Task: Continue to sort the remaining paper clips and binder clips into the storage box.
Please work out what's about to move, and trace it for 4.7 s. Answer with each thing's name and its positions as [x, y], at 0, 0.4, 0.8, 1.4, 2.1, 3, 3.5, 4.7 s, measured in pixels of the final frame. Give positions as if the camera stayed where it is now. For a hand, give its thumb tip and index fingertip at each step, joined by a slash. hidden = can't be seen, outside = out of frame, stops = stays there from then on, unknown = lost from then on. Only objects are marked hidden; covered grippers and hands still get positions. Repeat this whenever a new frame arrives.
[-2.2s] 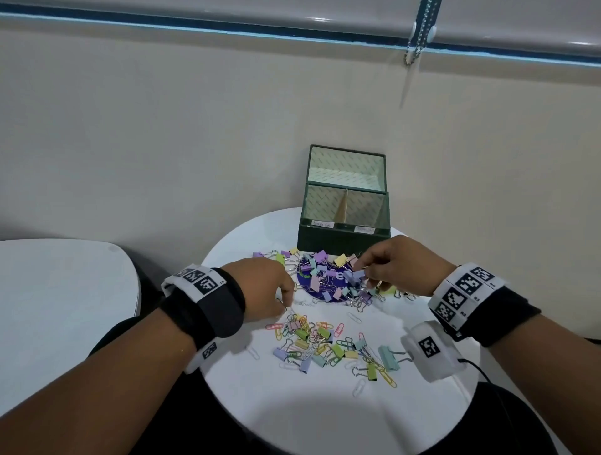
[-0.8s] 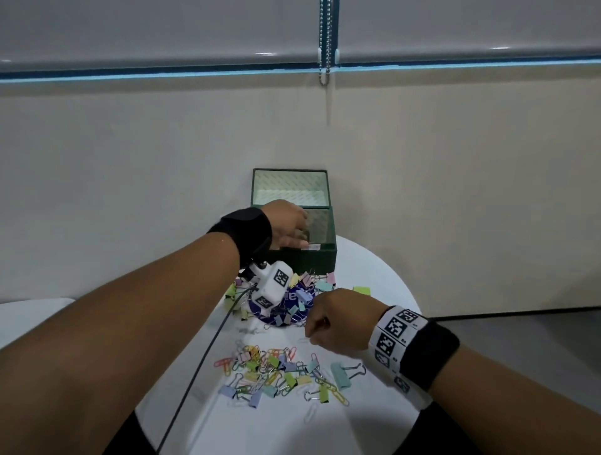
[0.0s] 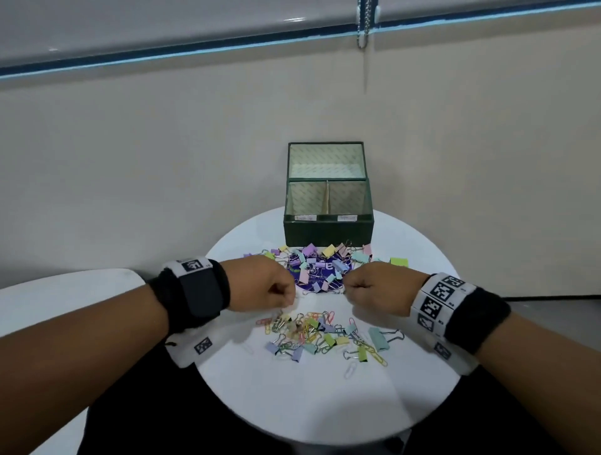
left hand: [285, 300]/[286, 304] [288, 319]/[301, 310] [275, 298]/[284, 282] [278, 321]/[280, 311] [268, 332]/[290, 310] [335, 189]/[334, 192] [258, 329]/[277, 298] [273, 314]/[283, 307]
right hand: [350, 291]/[365, 299] [331, 317]/[323, 312] [343, 311]/[340, 311] [324, 311]/[316, 304] [334, 299]/[332, 301] [335, 284]/[336, 292] [351, 197]/[350, 201] [332, 288]/[324, 305]

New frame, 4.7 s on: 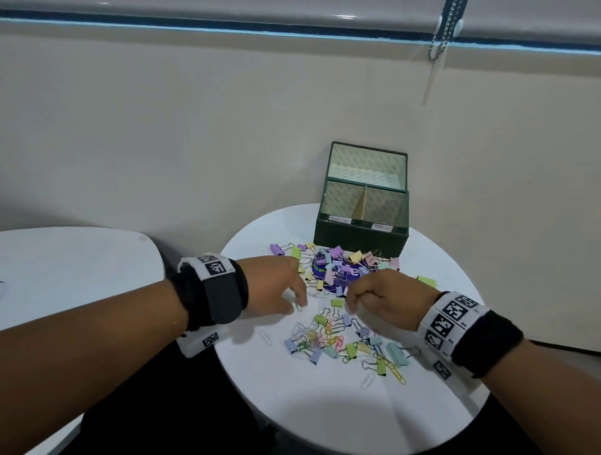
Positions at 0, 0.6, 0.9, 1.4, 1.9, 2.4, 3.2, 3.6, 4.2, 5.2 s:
left hand: [297, 309]/[307, 304] [315, 282]/[316, 291] [317, 302]/[322, 298] [310, 297]/[309, 295] [312, 288]/[309, 291] [310, 276]/[312, 283] [388, 208]/[389, 208] [378, 246]/[386, 249] [329, 309]/[336, 308] [316, 307]/[323, 304]
right hand: [361, 296]/[351, 311] [353, 306]/[336, 305] [345, 324]/[334, 315] [342, 330]/[338, 325] [364, 277]/[365, 278] [400, 213]/[379, 200] [409, 288]/[389, 293] [400, 312]/[379, 312] [382, 336]/[377, 335] [374, 318]/[382, 318]

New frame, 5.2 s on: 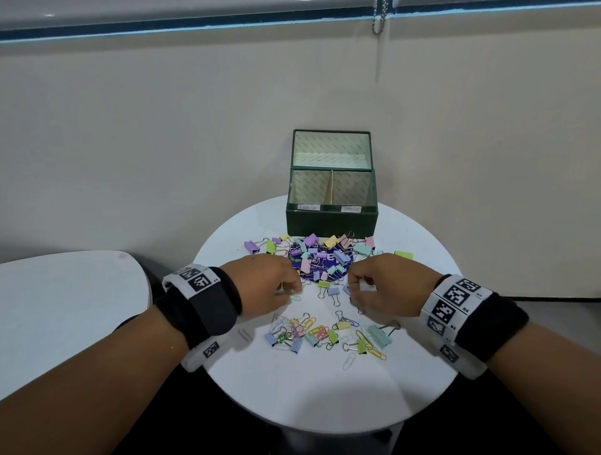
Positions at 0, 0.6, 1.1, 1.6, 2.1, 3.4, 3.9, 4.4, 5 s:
large yellow paper clip: [375, 351] [367, 334] [365, 328] hidden hidden hidden hidden hidden hidden
left hand: [292, 296]/[300, 292] [296, 300]/[295, 299] [250, 273]/[265, 278] [264, 318]/[265, 318] [275, 293]/[289, 302] [313, 218]/[330, 206] [289, 295]/[303, 296] [298, 331]/[314, 320] [297, 310]/[304, 301]
right hand: [351, 297]/[358, 297] [355, 309]/[352, 310] [354, 307]/[350, 304] [357, 314]/[347, 308] [352, 290]/[353, 296] [356, 258]/[358, 266] [356, 186]/[349, 187] [336, 312]/[326, 306] [343, 314]/[335, 318]

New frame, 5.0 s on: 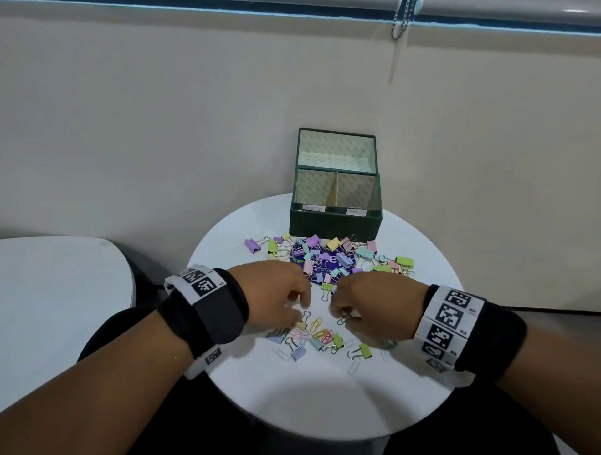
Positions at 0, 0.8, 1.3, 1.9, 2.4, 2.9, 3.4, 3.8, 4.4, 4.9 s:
large teal binder clip: [386, 337] [386, 337] [386, 337] [386, 337] [386, 337] [384, 315] hidden hidden hidden hidden
lavender binder clip: [286, 333] [286, 333] [286, 333] [286, 333] [286, 333] [286, 333] [286, 333] [286, 333] [280, 312] [277, 299]
left hand: [303, 312]/[309, 303] [285, 303]/[296, 300] [278, 308]/[300, 303] [285, 300]/[270, 308] [281, 321]/[279, 320] [292, 306]/[284, 312] [348, 201]/[337, 213] [360, 182]/[355, 189] [278, 318]/[282, 310] [285, 318]/[291, 309]
right hand: [348, 319]/[339, 322] [317, 310]/[318, 319] [325, 308]/[328, 315] [365, 197]/[367, 203] [356, 234]/[353, 235] [385, 331]/[367, 312] [376, 334]/[359, 319] [374, 339]/[357, 323] [378, 303]/[360, 313] [334, 303]/[338, 310]

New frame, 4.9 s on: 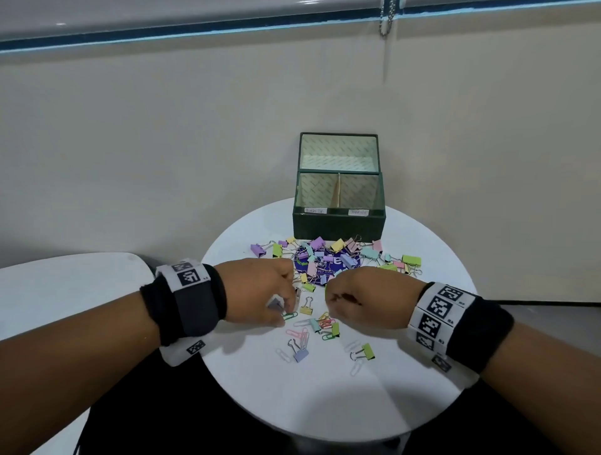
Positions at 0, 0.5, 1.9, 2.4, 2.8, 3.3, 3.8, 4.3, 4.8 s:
green binder clip: [368, 352] [368, 352] [368, 352] [368, 352] [368, 352] [368, 352] [378, 326] hidden hidden
left hand: [286, 321]/[293, 312] [277, 282]/[269, 286] [287, 327]/[293, 318] [307, 263]/[299, 267] [348, 187]/[345, 193] [329, 252]/[339, 250] [301, 323]/[315, 309] [305, 327]/[315, 322] [296, 299]/[307, 310]
right hand: [333, 305]/[339, 311] [338, 302]/[340, 306] [332, 304]/[329, 311] [362, 204]/[362, 212] [378, 181]/[372, 163] [365, 337]/[362, 326] [381, 331]/[366, 322] [365, 323]/[351, 329] [353, 315]/[317, 329]

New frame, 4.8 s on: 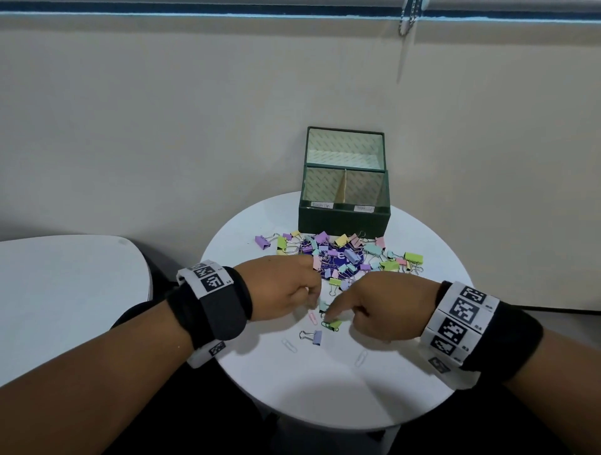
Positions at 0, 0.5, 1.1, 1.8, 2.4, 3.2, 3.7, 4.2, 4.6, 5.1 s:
green binder clip: [334, 325] [352, 306] [362, 307] [374, 308] stops
left hand: [304, 289]/[314, 301] [305, 311]/[302, 313] [306, 309]/[305, 312] [307, 321]/[303, 314] [298, 283]/[272, 294] [296, 348]/[292, 341] unknown
right hand: [360, 308]/[324, 320] [342, 317]/[346, 313] [371, 313]/[364, 320] [438, 242]/[430, 239] [363, 362]/[358, 355] [374, 186]/[368, 188] [404, 203]/[402, 188] [391, 255]/[393, 255] [390, 253]/[391, 252] [404, 234]/[402, 233]

